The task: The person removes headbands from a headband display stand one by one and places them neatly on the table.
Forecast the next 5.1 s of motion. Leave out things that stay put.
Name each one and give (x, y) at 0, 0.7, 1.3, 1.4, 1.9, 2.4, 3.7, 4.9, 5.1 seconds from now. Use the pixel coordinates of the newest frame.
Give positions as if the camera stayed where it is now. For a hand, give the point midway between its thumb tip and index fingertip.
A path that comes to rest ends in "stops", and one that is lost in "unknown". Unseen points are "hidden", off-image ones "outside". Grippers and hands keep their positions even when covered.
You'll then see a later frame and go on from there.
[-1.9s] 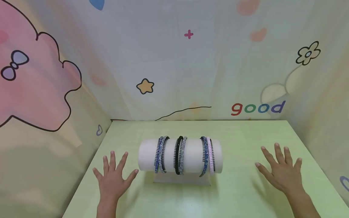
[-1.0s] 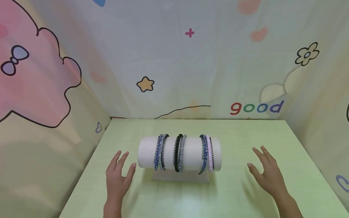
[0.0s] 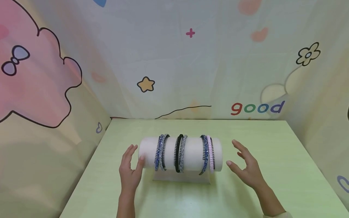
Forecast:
pink toothed headband: (210, 153) (210, 153) (211, 153) (211, 153) (211, 153) (213, 153) (221, 152) (228, 155) (229, 155)
left hand: (144, 149) (152, 142) stops
right hand: (228, 149) (213, 147) (209, 146) (209, 147) (209, 149) (210, 148) (215, 148) (221, 150) (221, 150)

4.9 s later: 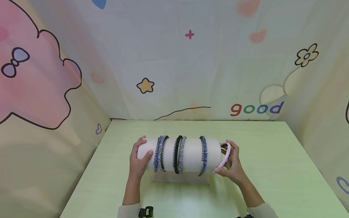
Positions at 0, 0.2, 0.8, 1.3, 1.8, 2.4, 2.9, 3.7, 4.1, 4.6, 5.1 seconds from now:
pink toothed headband: (227, 156) (228, 156) (228, 157) (228, 156) (232, 155) (232, 152) (231, 148) (228, 144) stops
right hand: (220, 151) (221, 151) (224, 152) (227, 151) (231, 149) (232, 145) (232, 142) (227, 140) (224, 142) stops

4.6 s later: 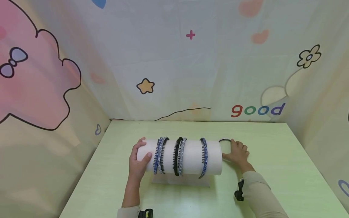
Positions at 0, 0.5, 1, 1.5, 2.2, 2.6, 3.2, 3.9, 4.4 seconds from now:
right hand: (224, 144) (224, 143) (224, 143) (225, 143) (227, 144) (230, 145) (229, 144) (226, 139) (223, 137)

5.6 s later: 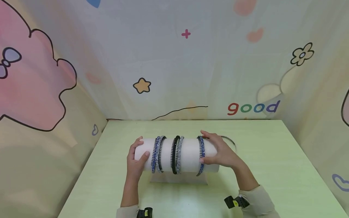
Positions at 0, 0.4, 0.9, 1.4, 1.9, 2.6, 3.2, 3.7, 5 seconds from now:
blue beaded headband: (202, 154) (202, 155) (206, 154) (206, 154) (207, 154) (210, 154) (213, 154) (217, 155) (223, 156)
right hand: (201, 143) (199, 146) (202, 147) (201, 147) (203, 147) (206, 147) (208, 146) (212, 146) (217, 147)

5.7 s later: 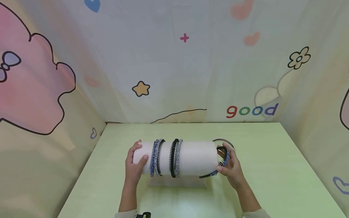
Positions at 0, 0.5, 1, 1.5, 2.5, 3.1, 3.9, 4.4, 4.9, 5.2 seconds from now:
blue beaded headband: (223, 160) (226, 161) (231, 161) (237, 161) (250, 158) (254, 155) (251, 151) (250, 148) stops
right hand: (219, 151) (225, 150) (233, 150) (238, 151) (250, 149) (253, 148) (251, 144) (249, 142) (248, 142) (245, 143)

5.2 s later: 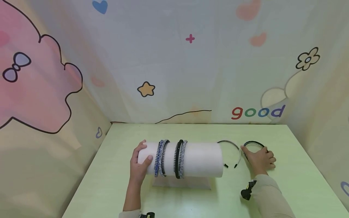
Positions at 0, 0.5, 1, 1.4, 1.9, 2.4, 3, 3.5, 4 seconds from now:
right hand: (251, 145) (250, 146) (249, 146) (253, 146) (251, 146) (246, 144) (239, 143) (234, 140) (223, 138)

